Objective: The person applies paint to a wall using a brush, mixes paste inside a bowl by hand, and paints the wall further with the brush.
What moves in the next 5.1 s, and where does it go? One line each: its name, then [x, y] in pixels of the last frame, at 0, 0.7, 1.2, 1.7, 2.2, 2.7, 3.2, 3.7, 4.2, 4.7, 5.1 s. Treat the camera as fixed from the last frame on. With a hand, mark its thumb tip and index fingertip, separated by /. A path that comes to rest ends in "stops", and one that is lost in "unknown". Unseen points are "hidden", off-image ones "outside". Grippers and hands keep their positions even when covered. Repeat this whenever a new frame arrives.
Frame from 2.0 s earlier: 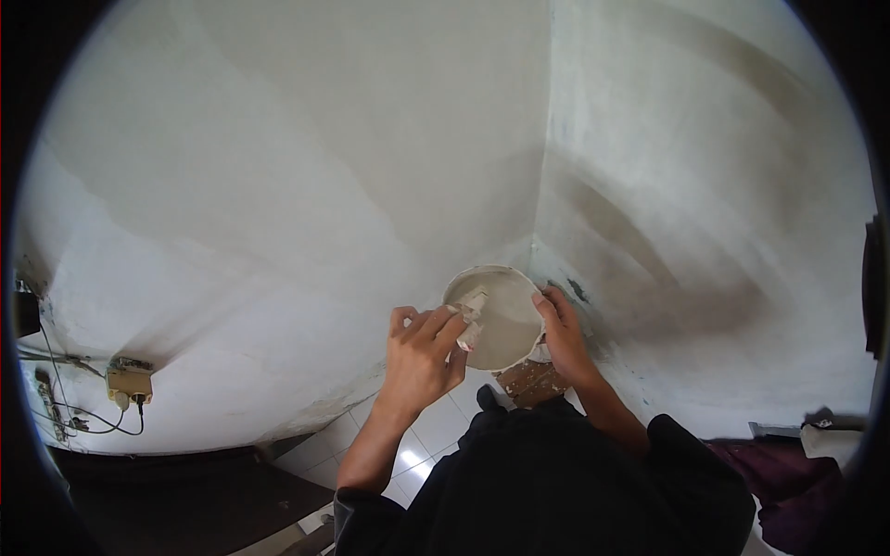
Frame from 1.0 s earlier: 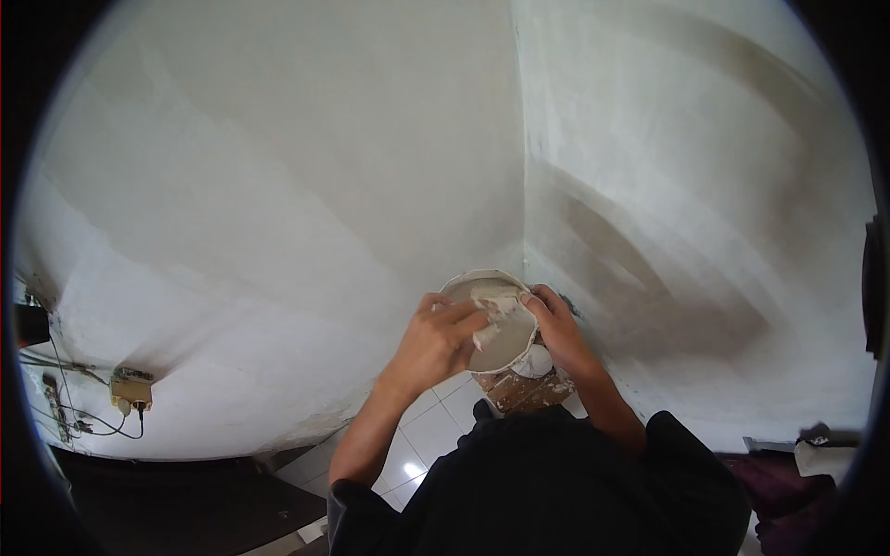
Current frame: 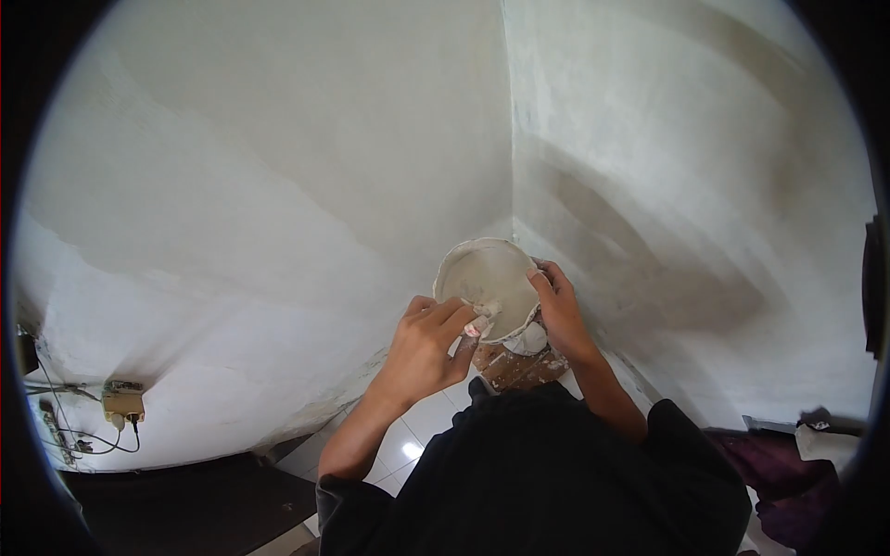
paint-covered flat brush: [484, 317] [494, 278] [610, 282] [695, 265] [722, 321] [704, 325] [647, 280] [553, 266] [536, 288] [538, 275] [524, 345]
round paint bowl: [488, 291] [502, 290] [585, 296] [667, 304] [687, 316] [678, 299] [613, 296] [553, 284] [522, 285] [536, 298] [525, 304]
left hand: [466, 338]/[479, 315] [477, 293]/[490, 266] [584, 300]/[610, 280] [668, 278]/[701, 263] [697, 328]/[728, 329] [676, 325]/[706, 324] [620, 290]/[645, 276] [521, 277]/[547, 262] [514, 300]/[534, 276] [512, 297]/[536, 276] [486, 360]/[522, 345]
right hand: [532, 273]/[525, 264] [547, 268]/[535, 261] [625, 276]/[615, 263] [705, 296]/[693, 286] [725, 310]/[711, 302] [717, 291]/[702, 284] [651, 281]/[637, 274] [601, 271]/[592, 259] [570, 267]/[559, 262] [582, 278]/[571, 269] [578, 282]/[564, 280]

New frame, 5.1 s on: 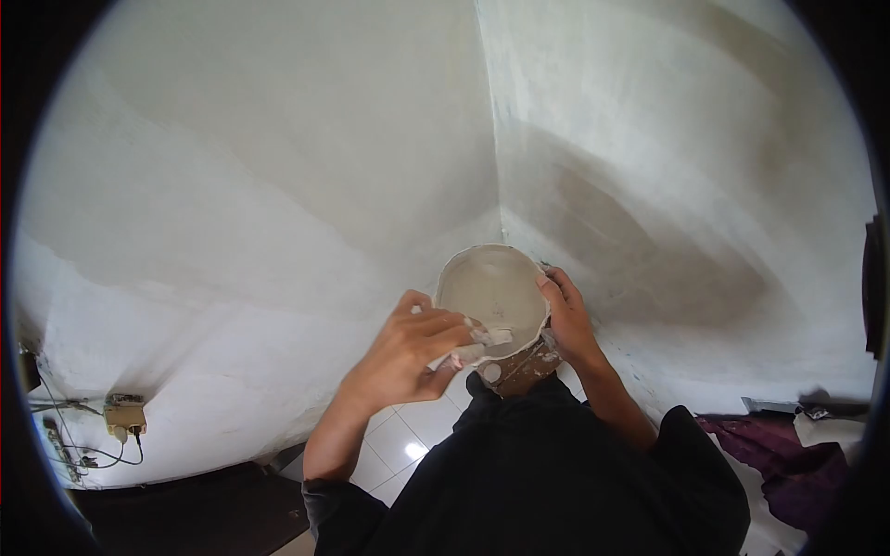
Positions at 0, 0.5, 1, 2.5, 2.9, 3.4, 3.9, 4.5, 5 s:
paint-covered flat brush: [481, 343] [466, 285] [482, 328] [479, 300] [503, 335] [475, 309] [487, 265] [486, 317] [484, 273]
round paint bowl: [492, 302] [478, 313] [482, 299] [490, 313] [501, 298] [498, 303] [502, 297] [499, 309] [495, 307]
left hand: [447, 358]/[477, 343] [456, 301]/[464, 279] [464, 343]/[475, 325] [447, 324]/[470, 308] [488, 346]/[495, 329] [454, 312]/[482, 296] [466, 281]/[487, 264] [460, 318]/[491, 307] [456, 292]/[480, 272]
right hand: [543, 278]/[531, 277] [525, 287]/[513, 285] [532, 276]/[521, 272] [532, 288]/[525, 282] [551, 291]/[545, 283] [547, 286]/[534, 282] [552, 275]/[540, 275] [543, 277]/[530, 278] [541, 279]/[529, 279]

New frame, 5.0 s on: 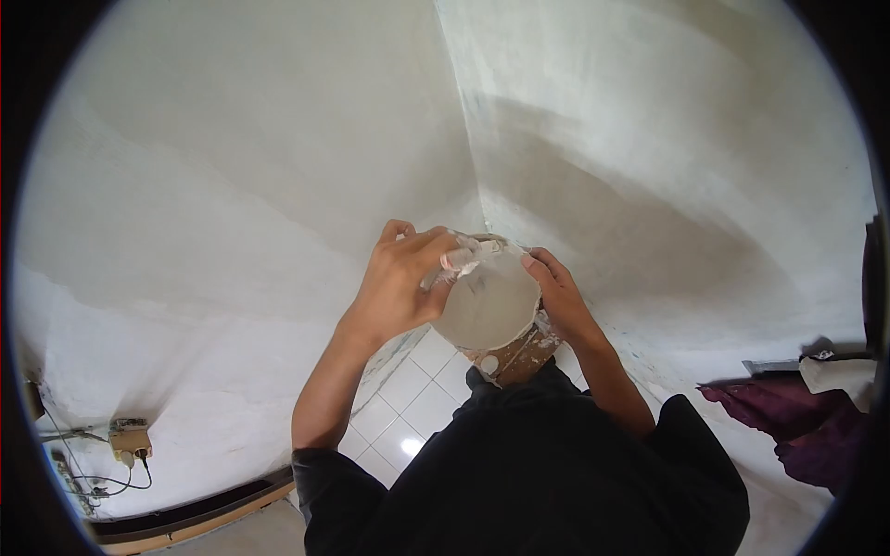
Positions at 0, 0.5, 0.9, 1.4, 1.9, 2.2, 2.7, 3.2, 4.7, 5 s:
paint-covered flat brush: [470, 256] [468, 317] [474, 280] [454, 265] [452, 299] [473, 274] [442, 234] [453, 226] [482, 292] [484, 250]
round paint bowl: [484, 292] [479, 288] [474, 291] [473, 281] [479, 276] [474, 279] [475, 266] [478, 264] [496, 262] [494, 261]
left hand: [444, 278]/[466, 254] [443, 328]/[458, 314] [465, 291]/[477, 271] [425, 286]/[447, 265] [424, 316]/[445, 297] [460, 283]/[481, 263] [432, 236]/[429, 221] [443, 236]/[436, 218] [449, 313]/[477, 291] [459, 274]/[478, 251]
right hand: [527, 260]/[515, 261] [523, 254]/[511, 258] [515, 252]/[501, 253] [514, 253]/[503, 247] [522, 246]/[510, 244] [516, 247]/[503, 247] [525, 243]/[512, 238] [526, 241]/[513, 235] [543, 234]/[531, 237] [540, 239]/[531, 238]

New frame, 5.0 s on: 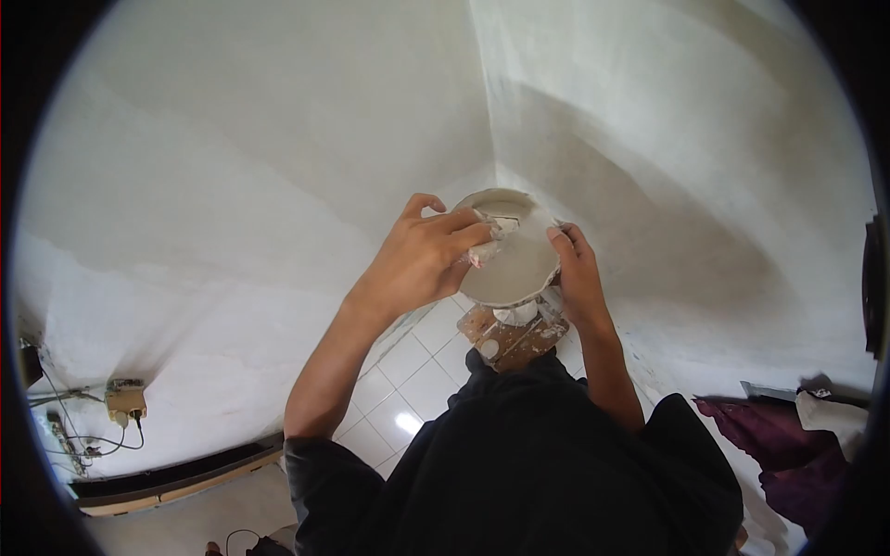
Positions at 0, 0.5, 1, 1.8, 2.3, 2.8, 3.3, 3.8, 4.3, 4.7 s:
paint-covered flat brush: [494, 238] [492, 242] [495, 251] [467, 306] [464, 250] [397, 286] [351, 324] [283, 289] [262, 248] [236, 243]
round paint bowl: [503, 249] [497, 256] [487, 276] [495, 274] [481, 283] [426, 294] [393, 324] [363, 298] [348, 249] [341, 232]
left hand: [465, 260]/[488, 238] [467, 255]/[482, 229] [473, 253]/[505, 236] [444, 314]/[467, 296] [440, 270]/[457, 251] [374, 309]/[386, 293] [349, 350]/[344, 338] [279, 311]/[276, 301] [255, 272]/[255, 253] [239, 277]/[242, 267]
right hand: [553, 231]/[544, 229] [550, 235]/[537, 231] [539, 244]/[526, 247] [546, 247]/[531, 248] [529, 253]/[517, 249] [472, 277]/[469, 255] [440, 314]/[434, 288] [412, 292]/[416, 264] [393, 246]/[406, 221] [387, 217]/[395, 194]

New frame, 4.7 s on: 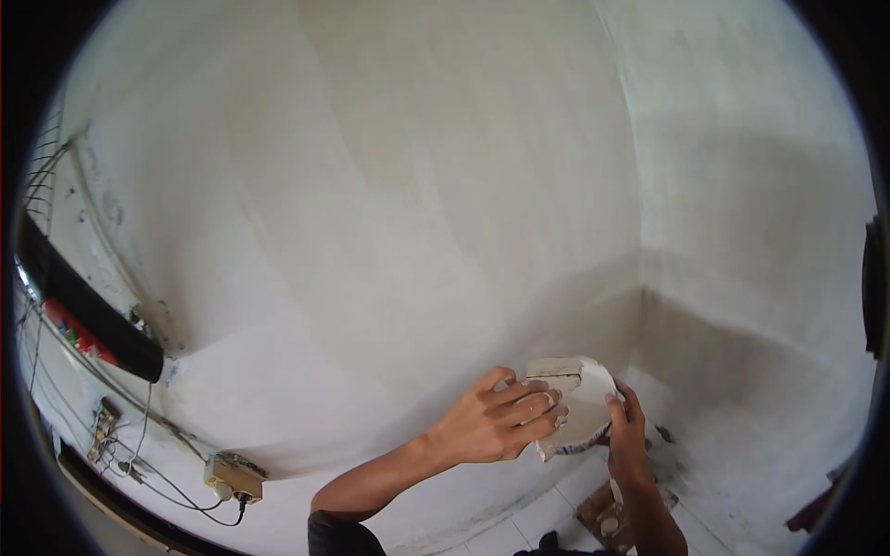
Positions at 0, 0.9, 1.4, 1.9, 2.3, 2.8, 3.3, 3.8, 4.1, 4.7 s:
paint-covered flat brush: [551, 396] outside [496, 343] [391, 36] outside [538, 328] outside [373, 133] [262, 15] [332, 77]
round paint bowl: [569, 406] [554, 451] [567, 451] [576, 454] [583, 458] [602, 464] [601, 458] [596, 460] [593, 459] [601, 463]
left hand: [538, 422]/[562, 413] [340, 5]/outside [504, 373]/[520, 361] [372, 44]/[386, 21] [388, 1]/outside [518, 335]/[529, 324] outside [347, 163]/[373, 139] [240, 4]/outside [305, 87]/[326, 64]
right hand: [614, 395]/[611, 381] [592, 438]/[589, 424] [599, 438]/[599, 425] [606, 440]/[605, 428] [616, 444]/[615, 431] [632, 450]/[630, 440] [633, 450]/[632, 435] [627, 451]/[628, 437] [623, 452]/[623, 439] [629, 455]/[630, 443]

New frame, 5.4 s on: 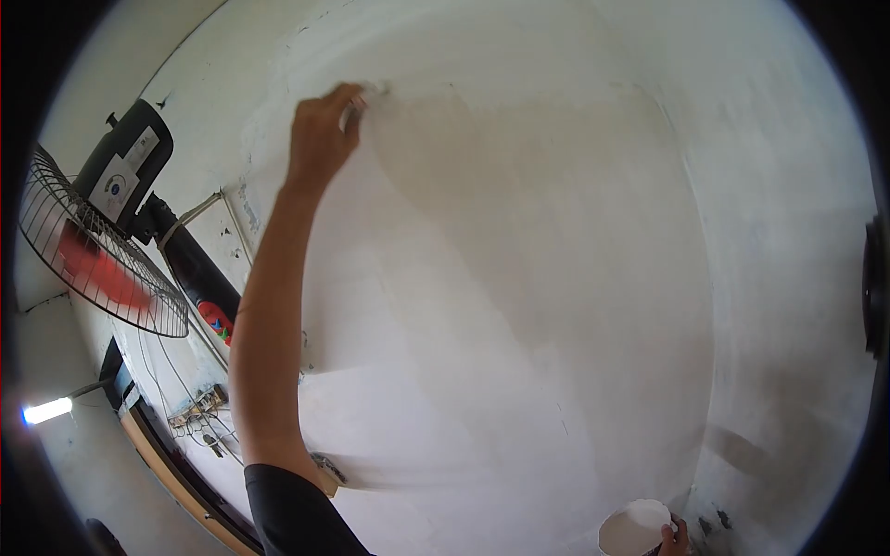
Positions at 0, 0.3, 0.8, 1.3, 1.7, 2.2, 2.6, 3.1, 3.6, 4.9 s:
paint-covered flat brush: [367, 96] [459, 290] [329, 115] [476, 302] [411, 223] [477, 344] [388, 170] [477, 321] [432, 256] [451, 99]
round paint bowl: [637, 531] [638, 530] [623, 528] [614, 533] [627, 540] [634, 545] [632, 541] [637, 547] [654, 547] [668, 553]
left hand: [354, 112]/[363, 93] [442, 307]/[457, 304] [320, 115]/[322, 95] [468, 325]/[482, 317] [400, 231]/[404, 210] [465, 366]/[484, 361] [377, 172]/[376, 156] [476, 347]/[492, 343] [431, 271]/[432, 245] [451, 118]/[456, 99]
right hand: [664, 527]/[668, 517] [665, 525]/[671, 515] [651, 524]/[659, 512] [641, 530]/[652, 518] [654, 534]/[660, 523] [662, 538]/[669, 529] [660, 536]/[667, 526] [667, 544]/[674, 533] [683, 545]/[689, 531] [698, 551]/[706, 540]

